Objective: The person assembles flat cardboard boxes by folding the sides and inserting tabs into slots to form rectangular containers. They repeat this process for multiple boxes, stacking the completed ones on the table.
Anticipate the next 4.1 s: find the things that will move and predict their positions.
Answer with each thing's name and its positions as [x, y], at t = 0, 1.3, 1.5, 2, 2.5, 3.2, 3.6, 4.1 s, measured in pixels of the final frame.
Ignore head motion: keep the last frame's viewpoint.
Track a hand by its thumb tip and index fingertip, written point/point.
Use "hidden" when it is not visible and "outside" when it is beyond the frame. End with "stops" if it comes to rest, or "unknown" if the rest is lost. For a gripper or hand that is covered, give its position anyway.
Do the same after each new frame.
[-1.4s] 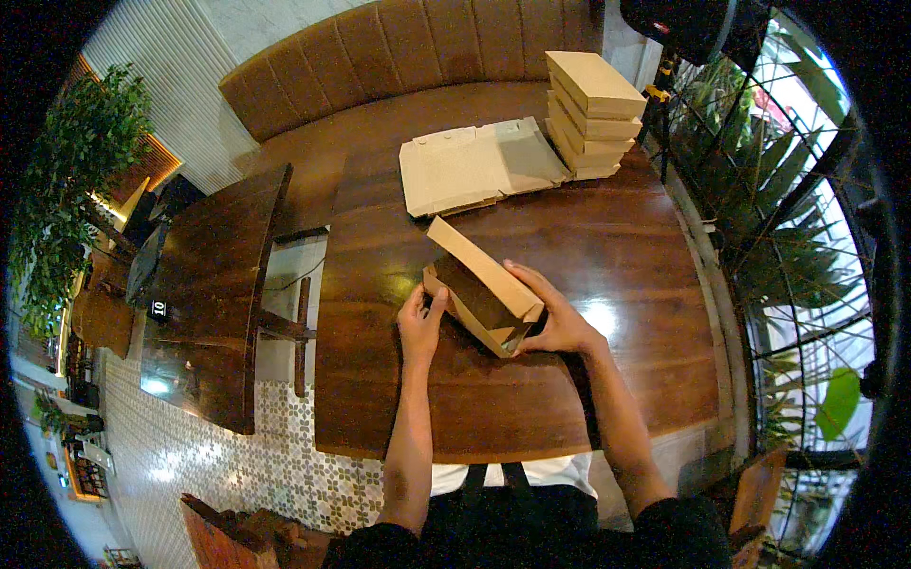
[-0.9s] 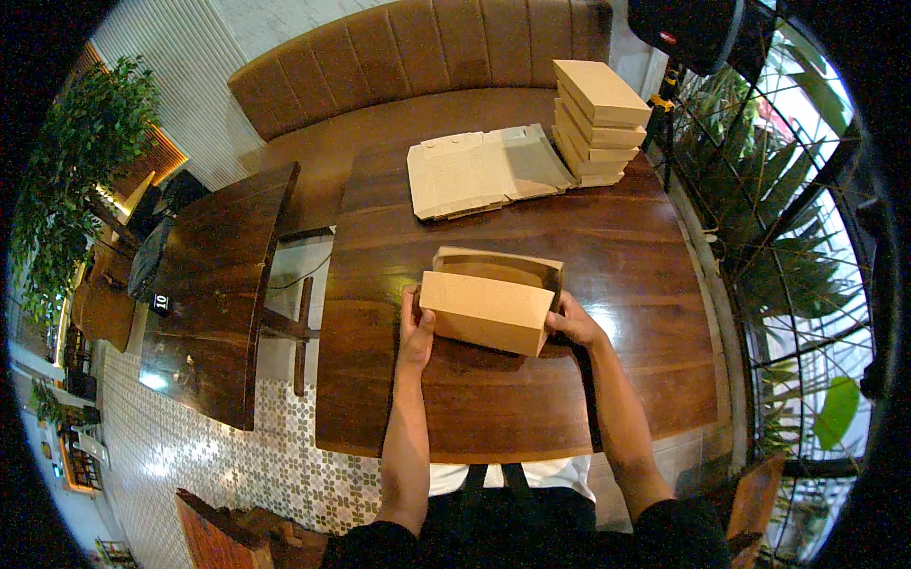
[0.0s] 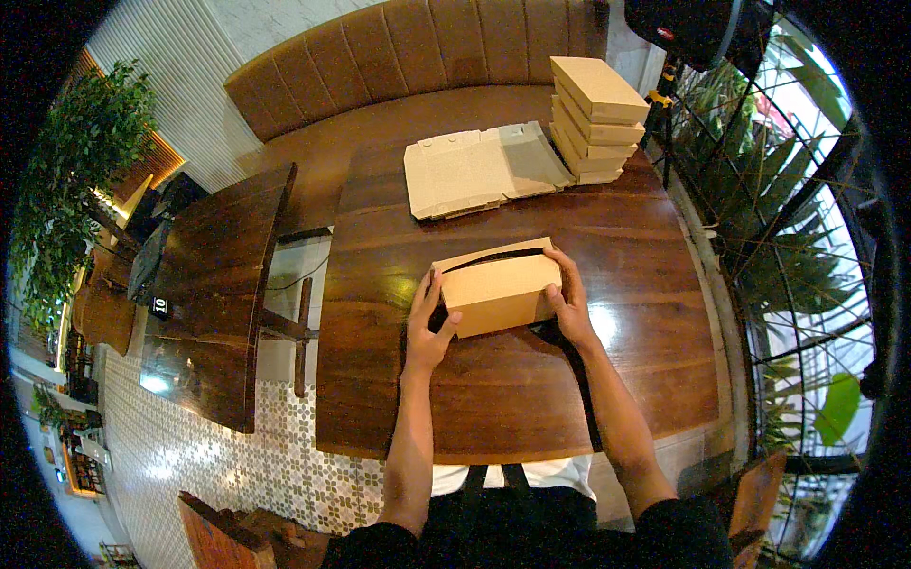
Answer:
left hand: [464, 312]/[438, 270] [471, 320]/[434, 278] [471, 321]/[443, 286] [470, 318]/[446, 288] [444, 318]/[412, 270] [464, 315]/[438, 271] [463, 308]/[454, 280] [458, 302]/[410, 270]
right hand: [543, 286]/[547, 252] [525, 302]/[535, 262] [527, 300]/[537, 265] [523, 303]/[539, 269] [527, 296]/[542, 255] stops

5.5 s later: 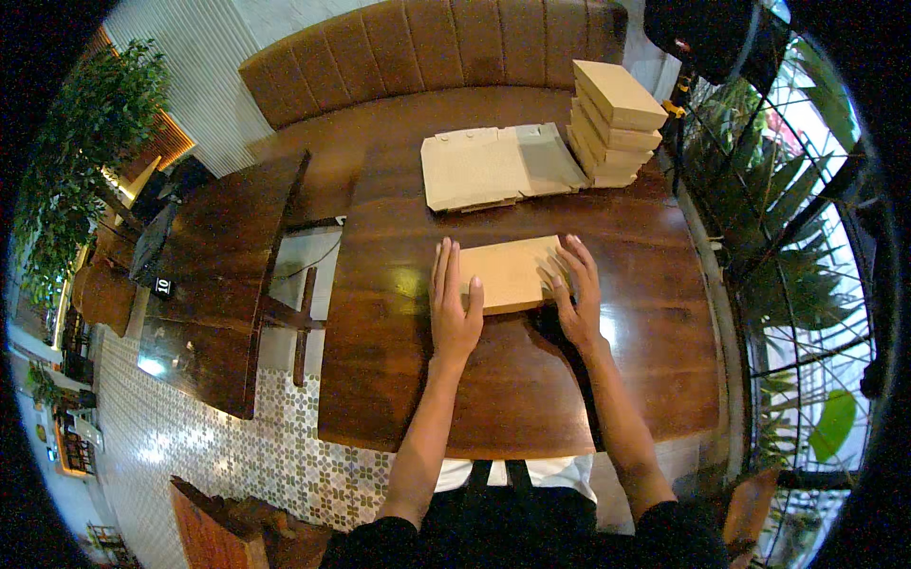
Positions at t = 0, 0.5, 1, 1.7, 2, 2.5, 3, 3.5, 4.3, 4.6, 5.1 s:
folded brown cardboard box: [510, 275] [513, 268] [521, 265] [523, 295] [595, 284] [666, 208] [666, 186] [647, 170] [632, 156] [632, 152] [628, 149]
left hand: [475, 279]/[457, 250] [493, 274]/[474, 244] [490, 271]/[473, 242] [477, 275]/[488, 270] [501, 294]/[504, 278] [510, 316]/[515, 299] [504, 315]/[500, 303] stops
right hand: [556, 277]/[560, 251] [530, 275]/[533, 246] [557, 254]/[566, 237] [566, 294]/[564, 274] [635, 294]/[632, 287] [678, 225]/[697, 239] [672, 196]/[691, 218] [650, 182]/[668, 196] [636, 168]/[656, 185] [641, 163]/[658, 172] [636, 172]/[651, 167]

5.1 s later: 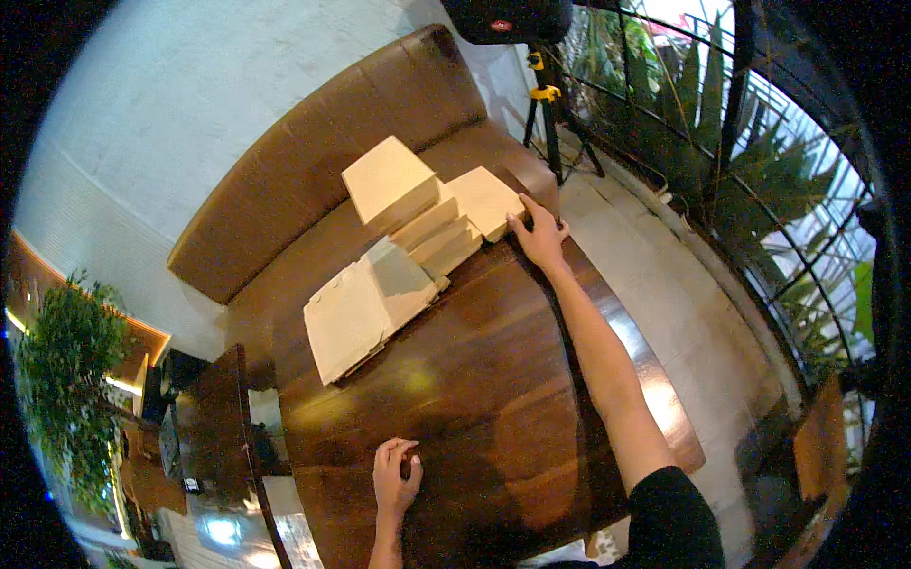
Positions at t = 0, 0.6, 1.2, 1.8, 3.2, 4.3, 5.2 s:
folded brown cardboard box: [484, 201] [503, 209] stops
flat die-cut cardboard box blank: [369, 307] [369, 307] [369, 307] [363, 308] [350, 327] [348, 314] [408, 308]
left hand: [417, 456]/[414, 443] [411, 418]/[406, 408] [340, 385]/[347, 379] [322, 390]/[329, 382] [340, 383]/[346, 380] [341, 388]/[313, 372] [347, 379]/[329, 373]
right hand: [507, 218]/[525, 196] [548, 336]/[552, 302] [360, 378]/[341, 359] [342, 361]/[350, 359] [353, 391]/[347, 379] [334, 355]/[346, 353] [426, 361]/[444, 349]

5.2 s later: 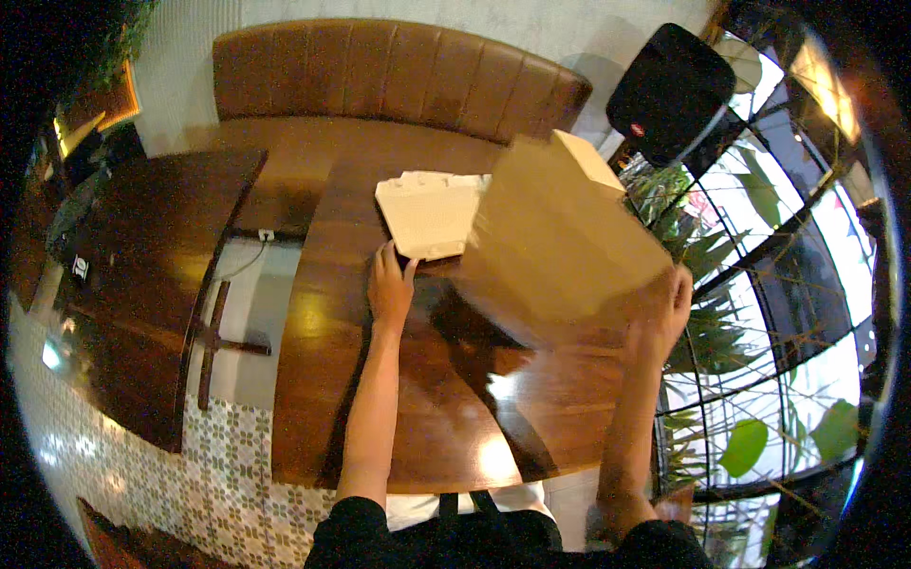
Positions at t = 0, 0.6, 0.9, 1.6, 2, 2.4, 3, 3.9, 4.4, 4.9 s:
flat die-cut cardboard box blank: [558, 242] [613, 331] [507, 349] [515, 325] [480, 356] [477, 358] [486, 388] [483, 397] stops
left hand: [412, 258]/[392, 242] [418, 285]/[405, 264] [422, 324]/[416, 300] [408, 311]/[416, 314] [348, 299]/[364, 301] [403, 313]/[406, 306] [510, 299]/[504, 293] [519, 320]/[521, 313] stops
right hand: [669, 271]/[663, 273] [564, 374]/[578, 370] [430, 432]/[429, 419] [532, 350]/[552, 333] [524, 407]/[501, 375] [529, 332]/[554, 316] [520, 340]/[538, 305] [530, 324]/[525, 323] stops

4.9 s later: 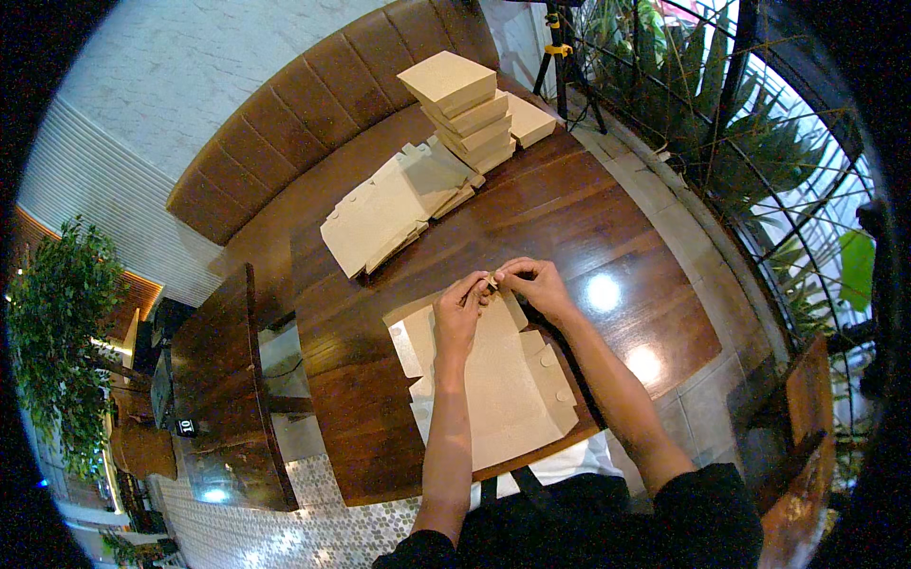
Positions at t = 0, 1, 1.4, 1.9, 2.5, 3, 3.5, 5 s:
left hand: [484, 284]/[485, 274] [489, 282]/[486, 276] [511, 292]/[494, 272] [500, 289]/[496, 275] [473, 303]/[474, 296] [379, 329]/[383, 324] [412, 331]/[406, 327] [407, 332]/[411, 331]
right hand: [501, 278]/[499, 277] [501, 276]/[499, 276] [503, 278]/[503, 276] [502, 272]/[504, 273] [503, 274]/[508, 269] [494, 272]/[499, 270] [411, 312]/[412, 290] [410, 338]/[409, 325]

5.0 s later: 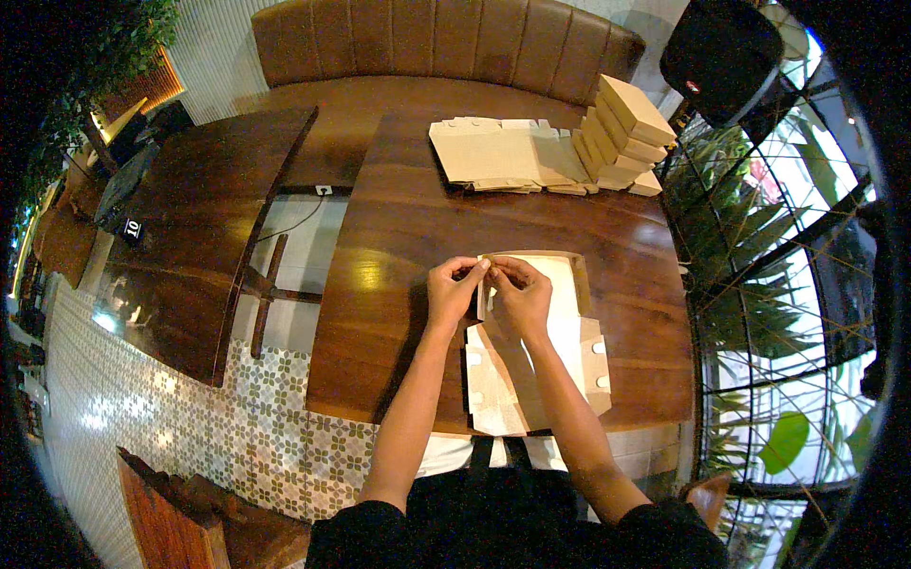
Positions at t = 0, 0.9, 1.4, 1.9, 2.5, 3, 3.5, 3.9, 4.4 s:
left hand: [485, 262]/[482, 264] [475, 258]/[472, 259] [475, 259]/[472, 258] [477, 260]/[475, 261] [482, 262]/[480, 263] [485, 266]/[479, 266] [485, 265]/[477, 264] [470, 261]/[468, 263] [478, 263]/[463, 277]

